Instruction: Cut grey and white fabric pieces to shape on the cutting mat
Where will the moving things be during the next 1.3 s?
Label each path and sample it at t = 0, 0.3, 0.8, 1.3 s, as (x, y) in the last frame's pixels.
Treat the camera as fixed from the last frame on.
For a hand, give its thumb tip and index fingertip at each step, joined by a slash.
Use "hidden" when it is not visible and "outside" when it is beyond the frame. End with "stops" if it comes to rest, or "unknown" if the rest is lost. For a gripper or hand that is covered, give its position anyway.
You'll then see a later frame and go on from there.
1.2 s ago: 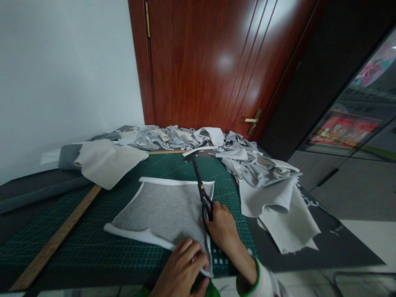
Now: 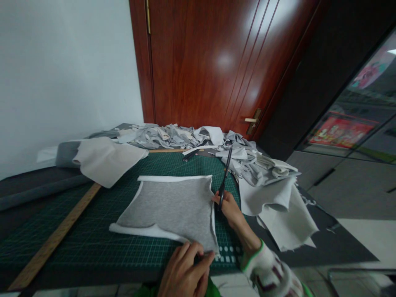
black tailor scissors: (224, 181) (229, 188) (214, 206) (228, 205)
left hand: (200, 267)/(217, 256) (201, 273)/(219, 256) (203, 278)/(217, 260) unknown
right hand: (211, 195)/(216, 197) (217, 204)/(219, 209) (215, 238)/(219, 235) (214, 238)/(222, 233)

